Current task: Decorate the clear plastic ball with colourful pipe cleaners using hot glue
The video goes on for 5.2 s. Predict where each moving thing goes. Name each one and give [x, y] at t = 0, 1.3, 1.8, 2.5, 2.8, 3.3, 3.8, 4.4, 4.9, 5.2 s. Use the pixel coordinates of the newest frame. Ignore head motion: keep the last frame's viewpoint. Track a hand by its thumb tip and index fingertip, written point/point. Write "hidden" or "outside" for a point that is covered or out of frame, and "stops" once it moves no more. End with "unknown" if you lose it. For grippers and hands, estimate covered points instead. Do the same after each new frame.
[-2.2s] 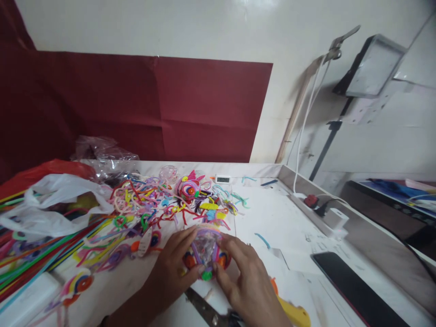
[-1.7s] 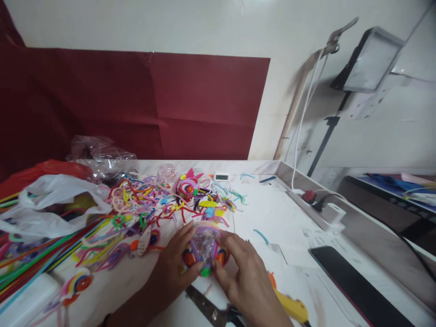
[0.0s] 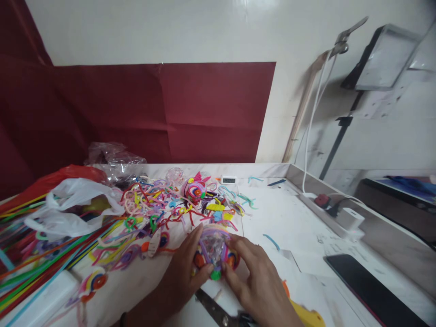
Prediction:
right hand: [231, 261]/[225, 247] [231, 261]/[224, 247] [231, 262]/[223, 248] [230, 260]/[225, 248] [230, 262]/[225, 251] [230, 262]/[226, 242] [231, 262]/[226, 242] [227, 259]/[225, 238] stops

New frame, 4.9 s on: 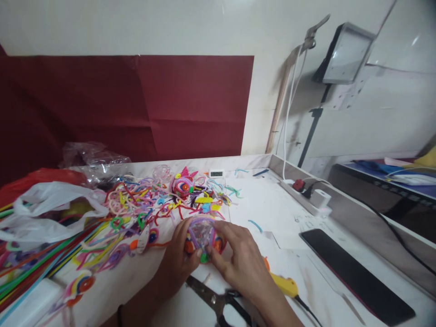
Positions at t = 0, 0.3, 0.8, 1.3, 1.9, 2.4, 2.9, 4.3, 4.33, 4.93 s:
yellow hot glue gun: [281, 283] [281, 283] [281, 283] [281, 283] [281, 283] [281, 283] [281, 283] [279, 262] [281, 265] [250, 307]
left hand: [197, 247]/[192, 219] [197, 247]/[194, 219] [196, 247]/[193, 218] [199, 246]/[200, 220] [207, 251]/[217, 225] [206, 249]/[218, 232] [204, 246]/[217, 229] stops
right hand: [213, 245]/[211, 226] [213, 244]/[212, 227] [214, 244]/[213, 227] [213, 244]/[212, 226] [213, 244]/[210, 229] [214, 244]/[217, 226] [236, 239]/[235, 227] [284, 281]/[271, 264] [283, 282]/[273, 270] [249, 322]/[236, 303]

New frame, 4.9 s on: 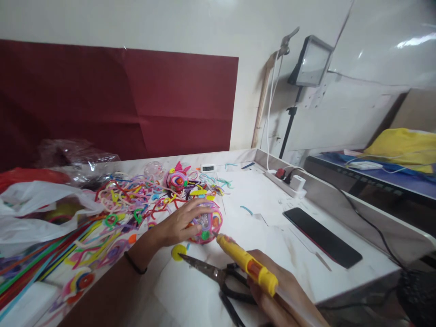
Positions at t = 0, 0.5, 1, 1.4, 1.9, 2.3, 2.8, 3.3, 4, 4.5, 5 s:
yellow hot glue gun: [249, 264] [231, 268] [226, 264] [227, 265] [230, 267] [234, 267] [236, 263] [235, 268] [235, 268] [235, 268] [237, 271]
right hand: [249, 276]/[237, 266] [233, 289]/[224, 262] [231, 280]/[224, 260] [230, 275]/[223, 265] [231, 273]/[225, 269] [233, 274]/[229, 265] [235, 267]/[231, 267] [235, 277]/[233, 272] [235, 270]/[233, 272] [234, 270]/[229, 263] [237, 275]/[230, 262]

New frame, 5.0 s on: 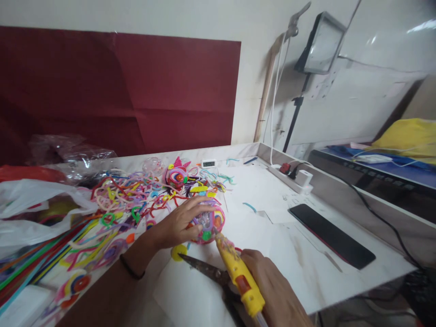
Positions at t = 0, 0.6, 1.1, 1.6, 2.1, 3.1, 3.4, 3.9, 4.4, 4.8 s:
yellow hot glue gun: [240, 276] [257, 258] [250, 242] [277, 258] stops
right hand: [241, 279]/[233, 265] [264, 270]/[253, 252] [259, 250]/[253, 248] [218, 231]/[213, 236] [216, 225]/[212, 232] [213, 226]/[211, 234] [213, 229]/[211, 234] [214, 228]/[209, 229] [216, 230]/[211, 232] [218, 226]/[211, 231]

